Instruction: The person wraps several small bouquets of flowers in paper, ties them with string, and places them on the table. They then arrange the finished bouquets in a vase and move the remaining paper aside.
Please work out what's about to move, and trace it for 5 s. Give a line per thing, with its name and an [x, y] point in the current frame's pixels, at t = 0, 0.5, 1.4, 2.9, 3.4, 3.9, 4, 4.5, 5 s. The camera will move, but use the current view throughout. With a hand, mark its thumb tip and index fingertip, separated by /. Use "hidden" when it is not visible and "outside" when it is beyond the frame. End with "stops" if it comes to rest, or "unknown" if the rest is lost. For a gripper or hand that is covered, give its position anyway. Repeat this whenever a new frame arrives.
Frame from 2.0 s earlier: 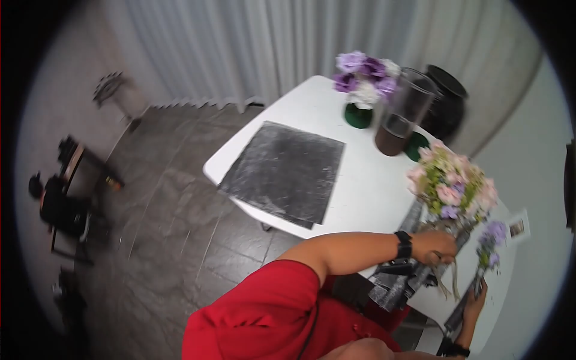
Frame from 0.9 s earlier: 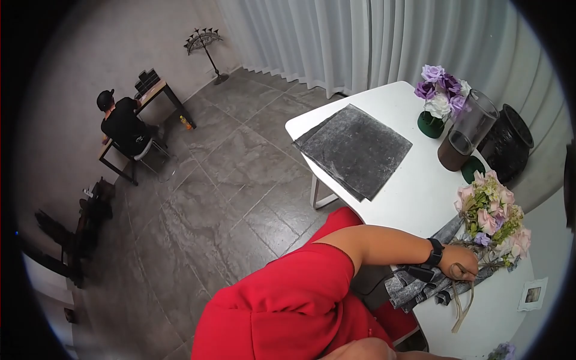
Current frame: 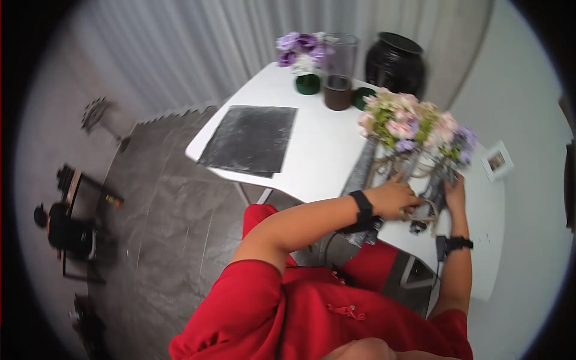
purple rose bouquet in grey wrap: [447, 171] [451, 178] [465, 208] [462, 198] [465, 199] [462, 190] [457, 194] [465, 195] [466, 195]
small pink bouquet in crumpled grey wrap: [435, 162] [435, 162] [435, 162] [435, 162] [435, 162] [435, 162] [435, 162] [435, 162] [446, 177]
loose length of jute twine: [423, 211] [381, 196] [343, 189] [337, 187] [339, 187] [337, 190] stops
left hand: [409, 211]/[419, 202] [367, 151]/[371, 154] [331, 154]/[335, 158] stops
right hand: [448, 181]/[457, 173] [443, 183]/[455, 176] [454, 223]/[467, 212] [455, 216]/[467, 203] [467, 202]/[461, 202] [463, 202]/[458, 200] [459, 205]/[465, 200] [458, 207]/[470, 197] [436, 207]/[451, 190]

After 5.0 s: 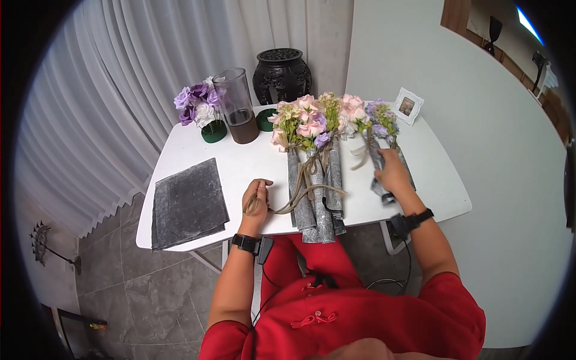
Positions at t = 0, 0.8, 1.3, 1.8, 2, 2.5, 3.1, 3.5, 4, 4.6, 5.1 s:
small pink bouquet in crumpled grey wrap: [371, 144] [374, 153] [381, 153] stops
green and pink bouquet in grey wrap: [334, 148] [334, 148] [349, 144] [354, 149] [350, 141] stops
pink and lilac bouquet in grey wrap: [315, 161] [315, 161] [315, 161] [315, 161] [313, 163] [330, 150] stops
pink rose bouquet in grey wrap: [293, 158] [293, 158] [293, 158] [293, 158] [293, 159] [293, 161] [307, 160] stops
loose length of jute twine: [284, 209] [286, 209] [286, 208] [290, 208] [293, 216] [295, 207] [285, 202] [276, 215] [420, 151] [463, 174] [442, 162]
left hand: [263, 182]/[271, 184] [264, 181]/[272, 184] [259, 180]/[268, 184] [267, 183]/[275, 184] [288, 196]/[296, 186] [288, 198]/[296, 188] [264, 181]/[274, 178] [251, 178]/[262, 175] [265, 181]/[273, 182] [261, 182]/[255, 165] [314, 275]/[322, 255]
right hand: [376, 172]/[381, 151] [371, 178]/[377, 166] [358, 170]/[362, 156] [349, 173]/[350, 162] [314, 184]/[317, 163] [332, 164]/[334, 150] [296, 192]/[302, 180] [298, 230]/[294, 221] [431, 148]/[424, 148] [471, 175]/[466, 174] [450, 164]/[444, 161]

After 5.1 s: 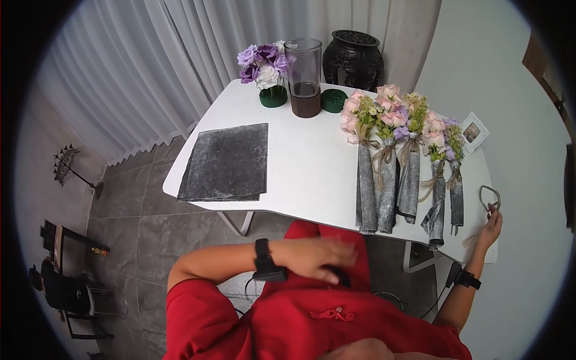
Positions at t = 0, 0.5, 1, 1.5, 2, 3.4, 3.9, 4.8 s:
loose length of jute twine: [489, 205] [331, 191] [242, 118] [250, 161] [250, 133] [217, 164] [248, 161] [233, 118]
grey wrapping paper sheets: [227, 163] [227, 163] [227, 163] [214, 161] [232, 134] [255, 143] [232, 146] [243, 153]
left hand: [334, 277]/[349, 259] [334, 209]/[339, 185] [226, 146]/[223, 151] [236, 174]/[232, 169] [239, 161]/[245, 156] [207, 140]/[207, 127] [235, 168]/[231, 162] [226, 100]/[228, 92]
right hand: [495, 210]/[491, 205] [348, 198]/[343, 198] [449, 199]/[445, 198] [457, 216]/[454, 216] stops

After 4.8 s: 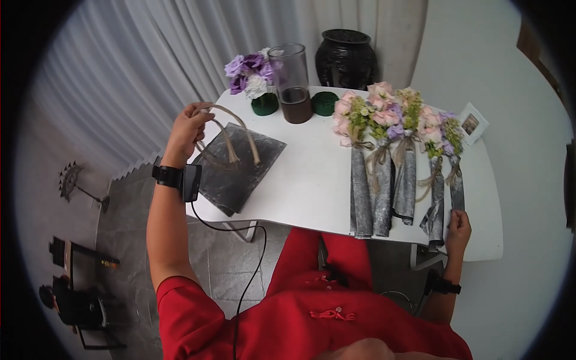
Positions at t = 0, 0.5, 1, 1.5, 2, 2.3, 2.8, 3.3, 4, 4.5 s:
purple rose bouquet in grey wrap: [455, 164] [455, 164] [455, 164] [455, 164] [455, 164] [455, 167] [455, 166] [455, 166] [480, 146] [394, 115]
loose length of jute twine: [225, 130] [235, 151] [213, 149] stops
jute twine bouquet tie: [455, 169] [455, 169] [455, 169] [455, 169] [455, 169] [454, 171] [455, 171] [455, 171] [480, 150] [393, 117]
left hand: [213, 116]/[214, 108] [246, 159]/[239, 137] [263, 161]/[255, 143] [314, 148]/[311, 138] [345, 145]/[341, 150] [344, 145]/[343, 148] [345, 147]/[346, 148] [354, 161]/[356, 142] [341, 139]/[342, 141] [338, 137]/[343, 138]
right hand: [454, 213]/[453, 213] [452, 213]/[452, 214] [451, 214]/[451, 215] [451, 214]/[451, 216] [456, 215]/[459, 215] [453, 214]/[466, 204] [431, 204]/[439, 191] [376, 216]/[383, 199] [477, 161]/[484, 163] [379, 133]/[384, 126]

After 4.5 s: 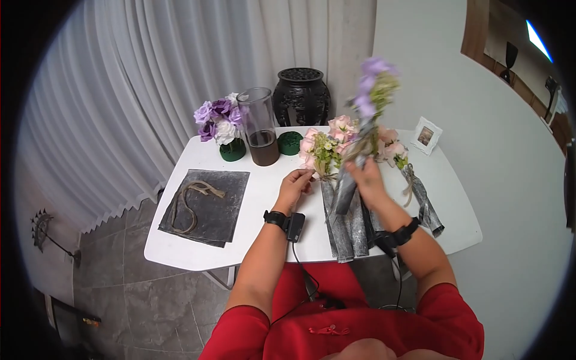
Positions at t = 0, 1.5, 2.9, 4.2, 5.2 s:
purple rose bouquet in grey wrap: [360, 144] [322, 166] [316, 165] [323, 169] [321, 169]
jute twine bouquet tie: [360, 146] [325, 168] [326, 171] [340, 163] [328, 173]
left hand: [309, 172]/[313, 173] [328, 190]/[328, 179] [323, 185]/[322, 174] [326, 189]/[326, 176] [321, 187]/[328, 180]
right hand: [348, 163]/[351, 155] [330, 180]/[329, 175] [336, 172]/[332, 179] [363, 152]/[364, 162] [332, 174]/[332, 162]

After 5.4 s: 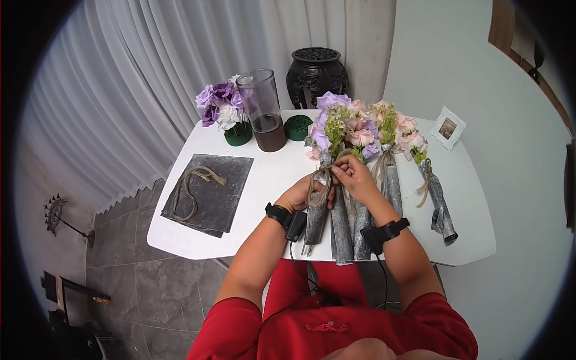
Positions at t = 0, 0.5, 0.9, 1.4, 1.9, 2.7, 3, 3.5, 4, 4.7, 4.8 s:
purple rose bouquet in grey wrap: [325, 166] [328, 167] [332, 165] [331, 169] [330, 171] [331, 164] [314, 160] [324, 163] [332, 167] [321, 161] [325, 162]
jute twine bouquet tie: [324, 178] [324, 184] [327, 184] [328, 171] [334, 158] [339, 164] [331, 150] [338, 148] [346, 155] [327, 149] [322, 153]
left hand: [327, 182]/[336, 181] [334, 181]/[335, 184] [337, 181]/[338, 183] [337, 185]/[341, 178] [337, 185]/[339, 178] [334, 180]/[336, 182] [322, 167]/[322, 180] [328, 175]/[329, 180] [337, 188]/[337, 185] [327, 181]/[334, 183] [327, 182]/[334, 184]
right hand: [334, 170]/[336, 163] [334, 173]/[337, 176] [340, 167]/[345, 166] [329, 176]/[331, 169] [332, 174]/[334, 166] [348, 157]/[347, 158] [367, 147]/[365, 152] [354, 160]/[360, 161] [361, 152]/[367, 152] [356, 134]/[351, 121] [363, 128]/[355, 115]

